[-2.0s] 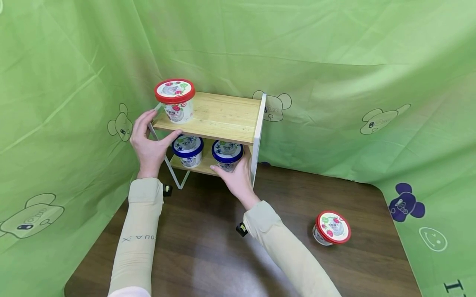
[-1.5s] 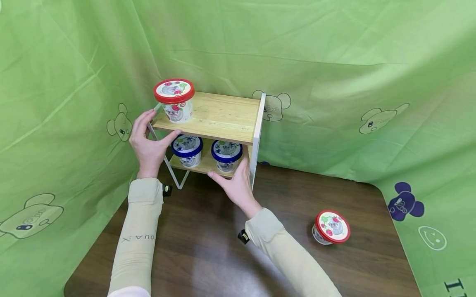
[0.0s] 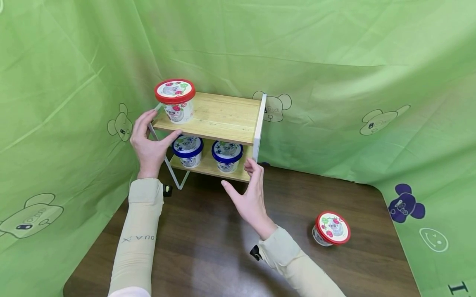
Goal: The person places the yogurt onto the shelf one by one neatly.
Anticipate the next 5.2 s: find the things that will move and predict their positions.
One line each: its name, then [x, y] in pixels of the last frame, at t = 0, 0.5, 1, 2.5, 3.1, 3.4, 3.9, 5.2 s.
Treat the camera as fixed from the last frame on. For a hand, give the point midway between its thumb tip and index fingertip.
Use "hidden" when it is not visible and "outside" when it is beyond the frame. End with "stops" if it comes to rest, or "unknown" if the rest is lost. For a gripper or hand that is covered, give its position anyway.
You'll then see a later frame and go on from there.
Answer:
right hand: [240, 170] [248, 170] [260, 169] [282, 177] [292, 179] [298, 179] [311, 180] [340, 189]

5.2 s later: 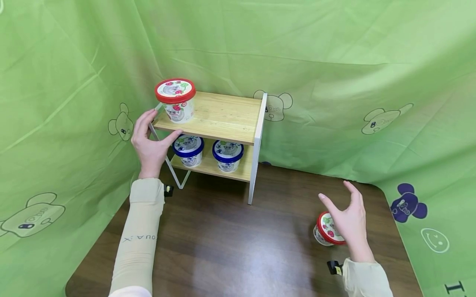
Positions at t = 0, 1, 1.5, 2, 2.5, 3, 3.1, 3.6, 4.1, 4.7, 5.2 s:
right hand: [342, 189] [349, 204] [344, 216] [339, 225] [339, 225] [338, 225] [338, 225] [338, 225] [339, 224] [341, 222] [342, 218]

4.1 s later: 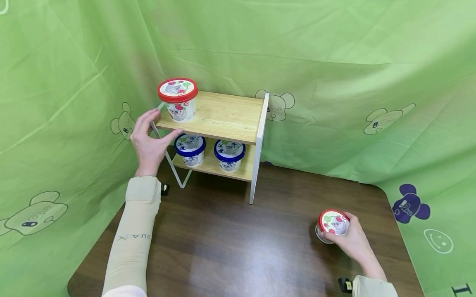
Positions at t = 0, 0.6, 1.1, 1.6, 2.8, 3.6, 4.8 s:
yogurt cup with red lid: [332, 225] [334, 223] [334, 222] [335, 219] [327, 214] [317, 210] [308, 207]
right hand: [341, 224] [343, 222] [343, 218] [347, 216] [336, 211] [325, 206] [316, 205]

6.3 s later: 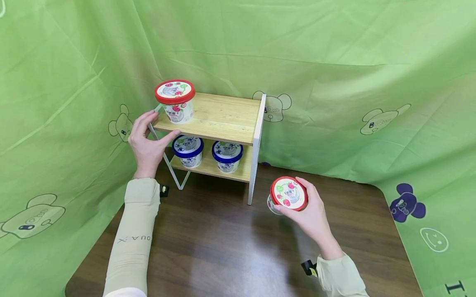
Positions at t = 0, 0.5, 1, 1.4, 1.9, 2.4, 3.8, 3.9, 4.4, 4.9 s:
yogurt cup with red lid: [287, 196] [275, 193] [264, 192] [259, 193] [249, 191] [245, 190] [232, 170] [230, 170] [223, 165] [217, 156]
right hand: [292, 193] [279, 192] [267, 192] [262, 193] [252, 191] [247, 189] [235, 168] [233, 168] [224, 164] [219, 154]

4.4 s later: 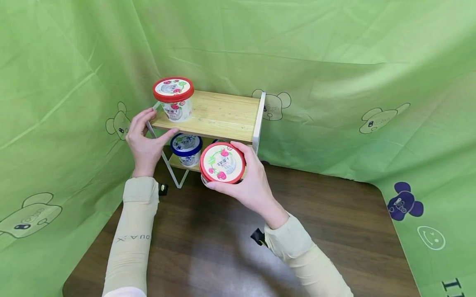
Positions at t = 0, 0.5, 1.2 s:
yogurt cup with red lid: [222, 164] [217, 155] hidden
right hand: [224, 163] [219, 153] unknown

